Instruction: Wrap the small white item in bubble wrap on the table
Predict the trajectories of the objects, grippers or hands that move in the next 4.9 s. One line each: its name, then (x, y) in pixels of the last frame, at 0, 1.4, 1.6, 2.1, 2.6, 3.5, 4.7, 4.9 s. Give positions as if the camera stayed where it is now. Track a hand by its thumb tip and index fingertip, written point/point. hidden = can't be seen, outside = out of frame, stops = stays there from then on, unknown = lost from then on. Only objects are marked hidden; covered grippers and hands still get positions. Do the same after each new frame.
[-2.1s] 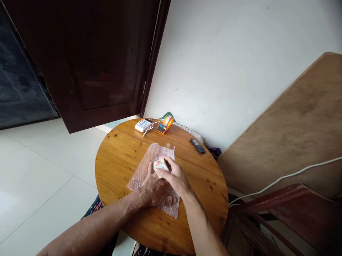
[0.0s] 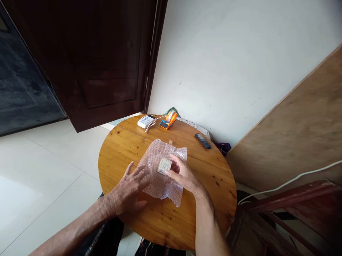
pinkish bubble wrap sheet: (163, 171) (168, 163) (167, 163) (168, 160) (163, 158) (169, 157) (173, 166) (174, 167)
left hand: (146, 199)/(153, 182) (160, 161)/(161, 163) (160, 161)/(161, 163) (162, 161)/(160, 162) (148, 160)/(141, 154) (156, 162)/(155, 161) (163, 173)/(166, 167) (163, 173)/(166, 168)
right hand: (166, 170)/(168, 155) (170, 164)/(173, 167) (171, 163)/(173, 167) (163, 167)/(162, 167) (161, 169)/(157, 163) (161, 170)/(160, 155) (178, 170)/(190, 161) (179, 170)/(189, 164)

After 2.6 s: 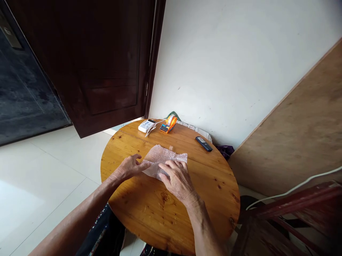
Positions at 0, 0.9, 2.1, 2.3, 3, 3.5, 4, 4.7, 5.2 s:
pinkish bubble wrap sheet: (163, 162) (169, 161) (174, 170) (175, 171) (173, 169) (168, 165) (167, 164) (167, 166) (168, 163)
left hand: (148, 164)/(141, 158) (157, 166)/(156, 165) (164, 177)/(166, 171) (164, 177)/(167, 172) (166, 176)/(167, 177) (167, 177)/(170, 171) (169, 173)/(168, 166) (162, 177)/(167, 171) (163, 177)/(171, 173)
right hand: (162, 173)/(158, 167) (161, 174)/(160, 159) (179, 174)/(191, 164) (179, 174)/(189, 168) (172, 171)/(181, 162) (169, 166)/(178, 160) (170, 173)/(172, 159) (175, 165)/(179, 160) (164, 163)/(169, 159)

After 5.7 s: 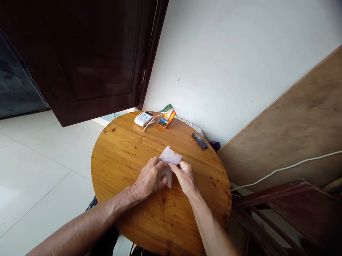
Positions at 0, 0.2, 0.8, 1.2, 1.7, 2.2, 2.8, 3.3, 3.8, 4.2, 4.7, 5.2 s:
pinkish bubble wrap sheet: (169, 163) (169, 168) (168, 176) (166, 174) (166, 173) (166, 172) (165, 169) (165, 174) (163, 171) (161, 170) stops
left hand: (162, 176)/(167, 169) (162, 175)/(162, 159) (164, 179)/(164, 169) (165, 177)/(166, 163) (166, 174)/(164, 158) (170, 173)/(166, 161) (170, 166)/(167, 163) (169, 174)/(165, 155) (165, 168)/(162, 151) (161, 163)/(159, 152) (160, 162)/(159, 153) (157, 162)/(156, 161)
right hand: (168, 163)/(165, 161) (170, 169)/(165, 166) (167, 180)/(166, 169) (169, 170)/(169, 177) (169, 160)/(167, 161) (169, 157)/(168, 163) (170, 159)/(167, 162) (168, 157)/(167, 163) (169, 157)/(167, 161) (167, 158)/(164, 160) (167, 160)/(163, 160) (168, 162)/(164, 163)

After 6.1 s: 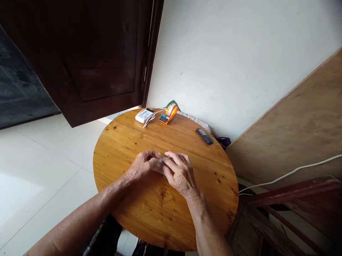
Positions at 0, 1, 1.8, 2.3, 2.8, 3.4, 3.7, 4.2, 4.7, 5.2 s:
right hand: (166, 165)/(162, 163) (172, 161)/(168, 162) (166, 156)/(166, 154) (172, 153)/(172, 149) (163, 147)/(164, 153) (166, 154)/(163, 158) (165, 162)/(161, 160) (165, 163)/(162, 163) (176, 157)/(175, 155) (165, 148)/(167, 158)

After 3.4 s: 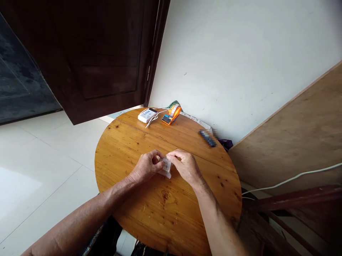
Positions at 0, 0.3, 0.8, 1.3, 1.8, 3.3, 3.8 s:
right hand: (169, 155)/(166, 160) (168, 164)/(163, 161) (168, 165)/(165, 165) (179, 159)/(177, 156) (168, 149)/(169, 159) (168, 153)/(168, 145) (169, 159)/(164, 158)

